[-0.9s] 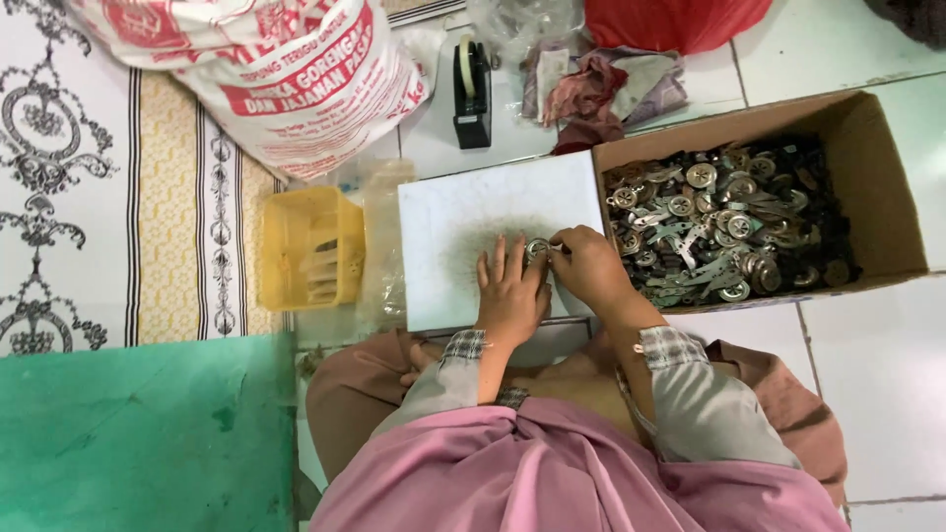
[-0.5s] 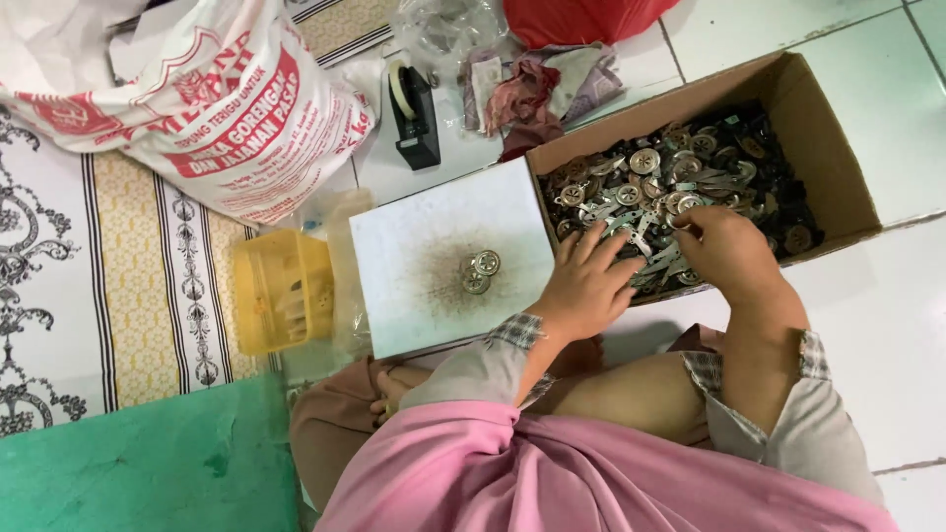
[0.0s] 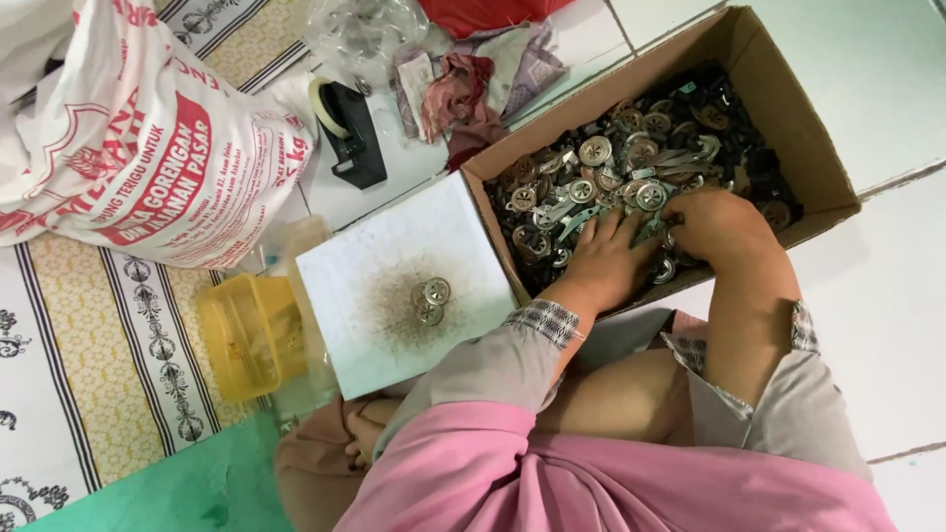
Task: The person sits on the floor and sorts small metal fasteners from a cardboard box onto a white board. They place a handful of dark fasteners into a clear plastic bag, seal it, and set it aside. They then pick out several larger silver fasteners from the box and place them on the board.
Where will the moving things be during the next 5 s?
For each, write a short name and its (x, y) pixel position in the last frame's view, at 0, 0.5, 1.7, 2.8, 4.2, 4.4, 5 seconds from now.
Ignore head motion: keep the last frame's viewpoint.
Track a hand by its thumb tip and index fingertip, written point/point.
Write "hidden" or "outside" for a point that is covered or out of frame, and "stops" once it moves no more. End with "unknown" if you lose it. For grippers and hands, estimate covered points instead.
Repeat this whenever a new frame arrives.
round brownish metal fastener: hidden hidden hidden hidden (519, 286) (471, 313) (433, 311)
left hand: (635, 268)/(659, 241) (624, 260)/(659, 235) (446, 358)/(424, 329) (646, 276)/(651, 250) (504, 307)/(502, 294) (445, 329)/(445, 314) (411, 337)/(413, 323)
right hand: (685, 231)/(665, 219) (685, 229)/(691, 223) (457, 304)/(455, 292) (711, 227)/(697, 209) (520, 294)/(512, 280) (465, 316)/(459, 303) (431, 327)/(431, 313)

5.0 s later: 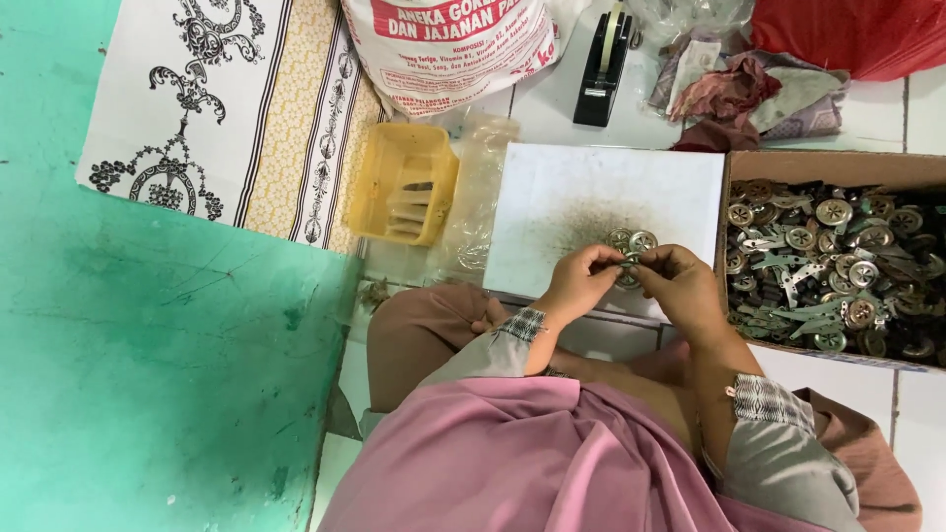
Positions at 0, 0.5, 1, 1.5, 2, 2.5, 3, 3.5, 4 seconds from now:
round brownish metal fastener: (628, 260) (571, 263) (583, 265) (600, 248) (600, 248) (600, 248) (600, 248) (600, 248) hidden
left hand: (615, 268)/(621, 258) (561, 257)/(564, 248) (572, 264)/(574, 255) (662, 309)/(666, 303) (803, 333)/(788, 314) (811, 328)/(795, 313) (803, 320)/(820, 290) (655, 303)/(667, 274) (641, 298)/(647, 264)
right hand: (636, 271)/(641, 259) (604, 255)/(602, 243) (597, 253)/(594, 249) (688, 315)/(677, 296) (837, 297)/(820, 272) (871, 315)/(868, 301) (845, 303)/(843, 301) (681, 266)/(688, 250) (657, 260)/(662, 248)

